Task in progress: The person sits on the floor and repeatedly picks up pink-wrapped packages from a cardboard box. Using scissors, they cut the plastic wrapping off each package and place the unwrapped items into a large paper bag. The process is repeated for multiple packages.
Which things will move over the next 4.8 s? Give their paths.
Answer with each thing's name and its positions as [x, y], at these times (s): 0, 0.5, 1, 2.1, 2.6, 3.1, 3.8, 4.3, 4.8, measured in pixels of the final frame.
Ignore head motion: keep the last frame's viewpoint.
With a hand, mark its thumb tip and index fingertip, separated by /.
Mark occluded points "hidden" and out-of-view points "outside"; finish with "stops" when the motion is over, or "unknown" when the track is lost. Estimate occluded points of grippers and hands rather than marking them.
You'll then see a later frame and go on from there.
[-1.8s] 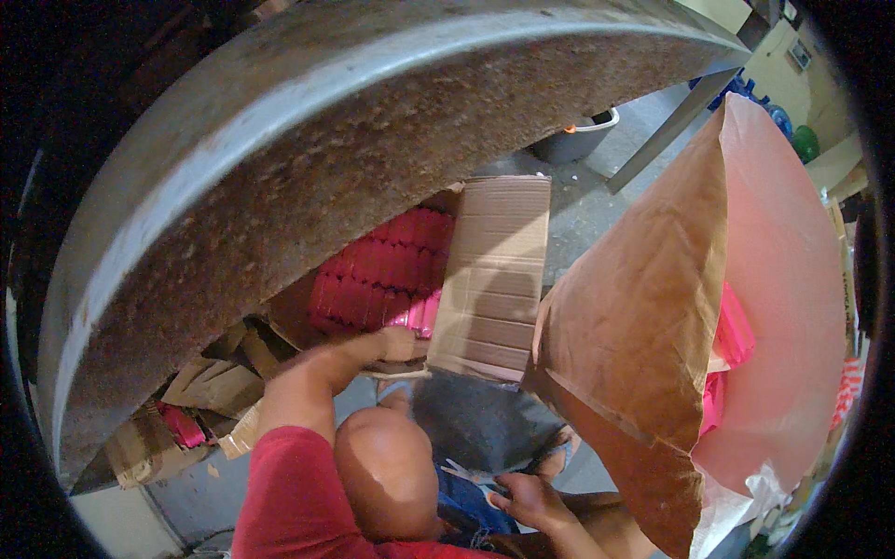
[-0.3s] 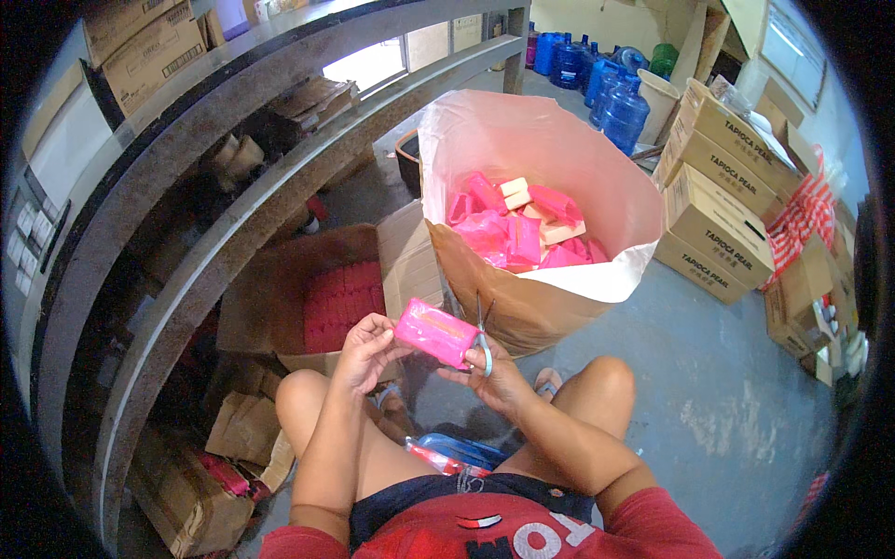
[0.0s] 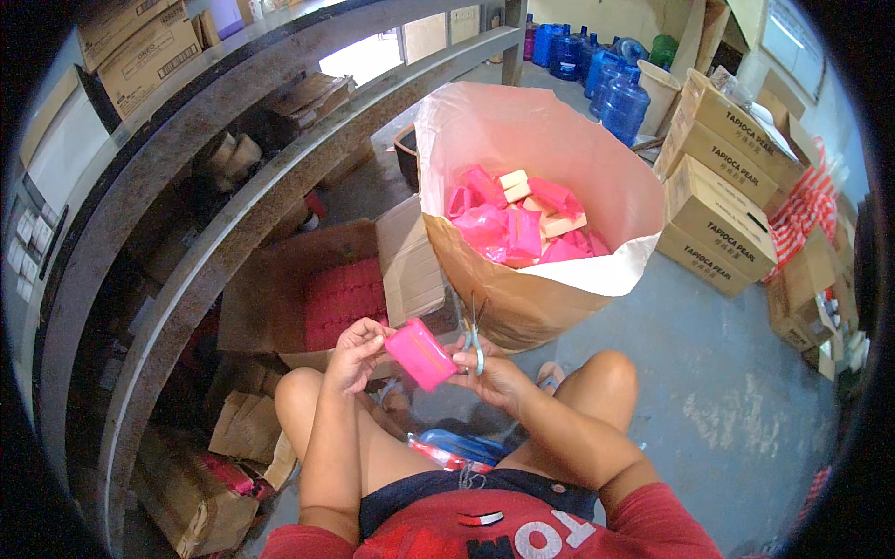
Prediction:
scissors with light blue handles: [474, 340] [455, 352] [469, 346] [467, 338] [464, 370] [446, 369] [444, 361] stops
pink-wrapped bar: [421, 354] [435, 363] [441, 367] [430, 353] [403, 322] [439, 332] [438, 324] [442, 320] [445, 320]
left hand: [381, 336]/[380, 333] [415, 351]/[416, 341] [413, 345]/[415, 348] [404, 338]/[411, 342] [391, 330]/[396, 323] [417, 336]/[425, 327] [421, 332]/[425, 323] [427, 334]/[428, 328] [433, 338]/[428, 339]
right hand: [455, 358]/[453, 345] [440, 374]/[451, 340] [451, 372]/[459, 345] [449, 344]/[456, 338] [451, 379]/[469, 392] [441, 375]/[455, 398] [435, 369]/[454, 390] [435, 369]/[455, 384] [435, 362]/[451, 380]

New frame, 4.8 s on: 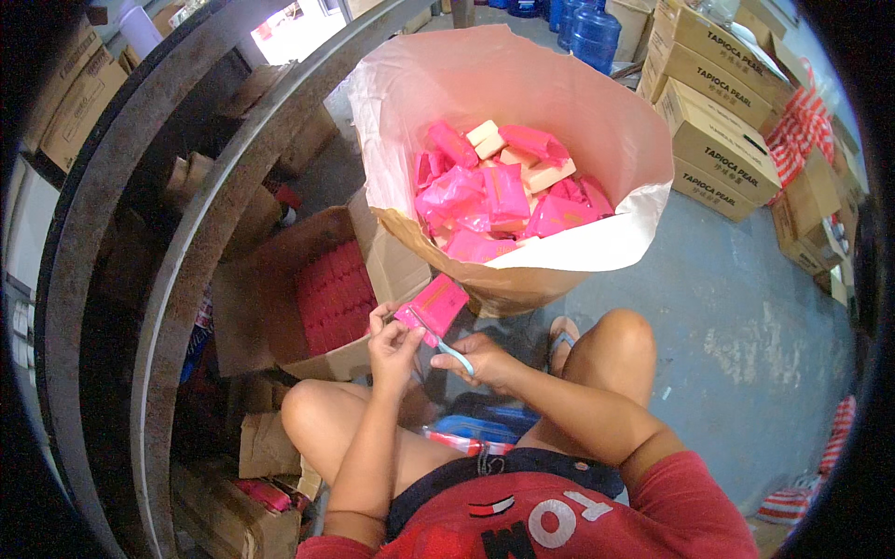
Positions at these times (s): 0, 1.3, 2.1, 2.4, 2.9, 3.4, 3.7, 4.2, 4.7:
scissors with light blue handles: [443, 347] [454, 365] [451, 388] [449, 401] [564, 344] [557, 184] [572, 171] [609, 117] [408, 263]
pink-wrapped bar: [434, 307] [444, 338] [428, 342] [402, 346] [352, 123] [441, 138] [350, 149] [256, 216] [317, 301]
left hand: [424, 329]/[419, 332] [441, 370]/[441, 357] [437, 397]/[437, 382] [424, 413]/[420, 400] [436, 244]/[424, 222] [495, 211]/[483, 195] [452, 237]/[411, 237] [318, 244]/[297, 270] [282, 352]/[305, 358]
right hand: [430, 358]/[452, 372] [453, 361]/[473, 388] [455, 382]/[477, 409] [465, 428]/[478, 423] [530, 410]/[531, 371] [515, 213]/[521, 194] [524, 207]/[538, 201] [597, 165]/[612, 142] [359, 290]/[377, 253]

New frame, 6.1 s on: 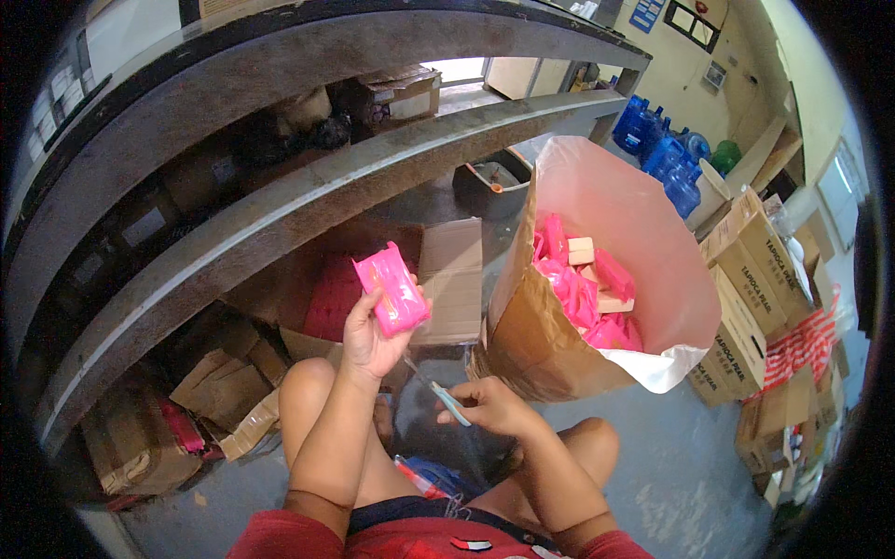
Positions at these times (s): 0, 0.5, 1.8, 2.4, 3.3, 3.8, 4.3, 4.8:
scissors with light blue handles: [438, 390] [444, 388] [447, 383] [448, 384] [456, 379] [474, 384] [474, 417] [494, 414]
pink-wrapped bar: [390, 288] [400, 315] [415, 324] [426, 331] [452, 354] [435, 336] [601, 202] [629, 185]
left hand: [372, 286]/[399, 270] [348, 281]/[395, 273] [370, 292]/[403, 281] [387, 303]/[418, 288] [421, 336]/[445, 308] [390, 306]/[430, 289] [600, 155]/[604, 156] [641, 199]/[643, 178]
right hand: [440, 418]/[442, 410] [447, 416]/[441, 413] [445, 407]/[454, 415] [449, 406]/[455, 415] [453, 401]/[454, 415] [472, 403]/[478, 421] [477, 445]/[487, 435] [495, 440]/[499, 426]

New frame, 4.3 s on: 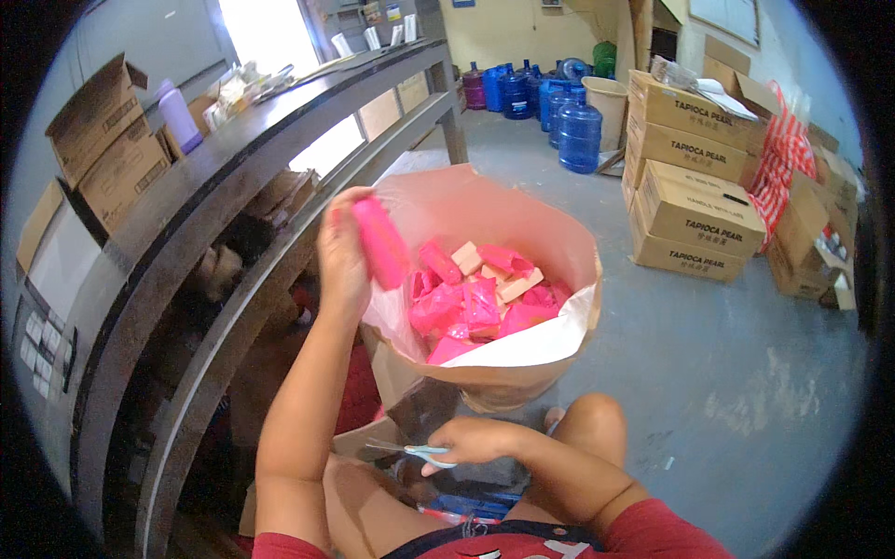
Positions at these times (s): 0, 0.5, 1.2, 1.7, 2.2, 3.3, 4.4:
scissors with light blue handles: [417, 451] [437, 442] [456, 436] [461, 452] [462, 454] [414, 410] [427, 407]
pink-wrapped bar: [380, 242] [437, 189] hidden hidden hidden hidden hidden
pink-wrapped bar: hidden hidden hidden hidden hidden [342, 409] [387, 429]
left hand: [343, 214]/[366, 202] [456, 192]/[451, 171] [330, 406]/[330, 396] [375, 438]/[381, 428] [414, 406]/[408, 404] [320, 413]/[314, 391] [379, 410]/[375, 409]
right hand: [423, 474]/[447, 460] [442, 464]/[456, 448] [472, 445]/[467, 426] [473, 454]/[475, 444] [469, 458]/[474, 447] [407, 427]/[405, 419] [431, 427]/[433, 400]

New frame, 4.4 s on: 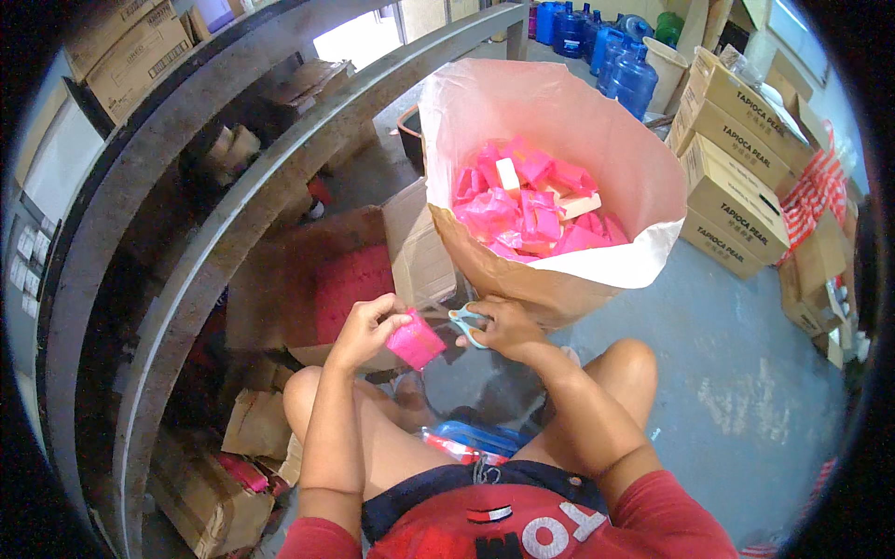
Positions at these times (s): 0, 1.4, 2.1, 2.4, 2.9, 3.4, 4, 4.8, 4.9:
scissors with light blue handles: [460, 320] [477, 355] [483, 378] [481, 386] [479, 403] stops
pink-wrapped bar: [414, 340] [444, 362] [457, 384] [458, 401] [459, 415] [461, 420] stops
left hand: [409, 316]/[402, 315] [450, 345]/[445, 340] [468, 368]/[465, 363] [469, 379]/[465, 376] [470, 397]/[468, 394] [474, 396]/[470, 395] stops
right hand: [463, 343]/[467, 312] [490, 376]/[500, 355] [493, 391]/[505, 380] [492, 401]/[502, 387] [491, 416]/[500, 399] stops

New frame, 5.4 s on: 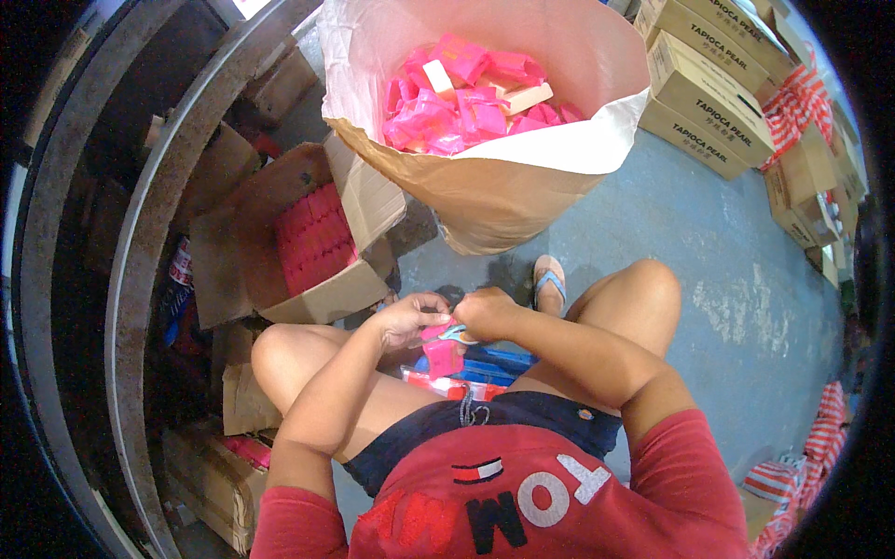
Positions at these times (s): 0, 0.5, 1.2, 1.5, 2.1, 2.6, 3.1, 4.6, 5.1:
scissors with light blue handles: [453, 333] [467, 306] [436, 269] [418, 264] [419, 276] [437, 258] [412, 258] [397, 275] [397, 275]
pink-wrapped bar: [443, 354] [444, 334] [416, 295] [388, 288] [422, 306] [390, 283] [326, 246] [338, 226] [335, 227]
left hand: [450, 316]/[446, 319] [430, 295]/[432, 296] [363, 248]/[365, 248] [326, 244]/[327, 246] [378, 54]/[382, 25] [360, 316]/[381, 297] [302, 241]/[314, 216] [279, 223]/[316, 188] [281, 224]/[315, 188]
right hand: [468, 341]/[469, 324] [468, 340]/[462, 306] [417, 295]/[429, 256] [396, 287]/[403, 253] [423, 288]/[422, 271] [412, 268]/[420, 258] [387, 278]/[383, 265] [395, 298]/[415, 305] [394, 303]/[416, 307]

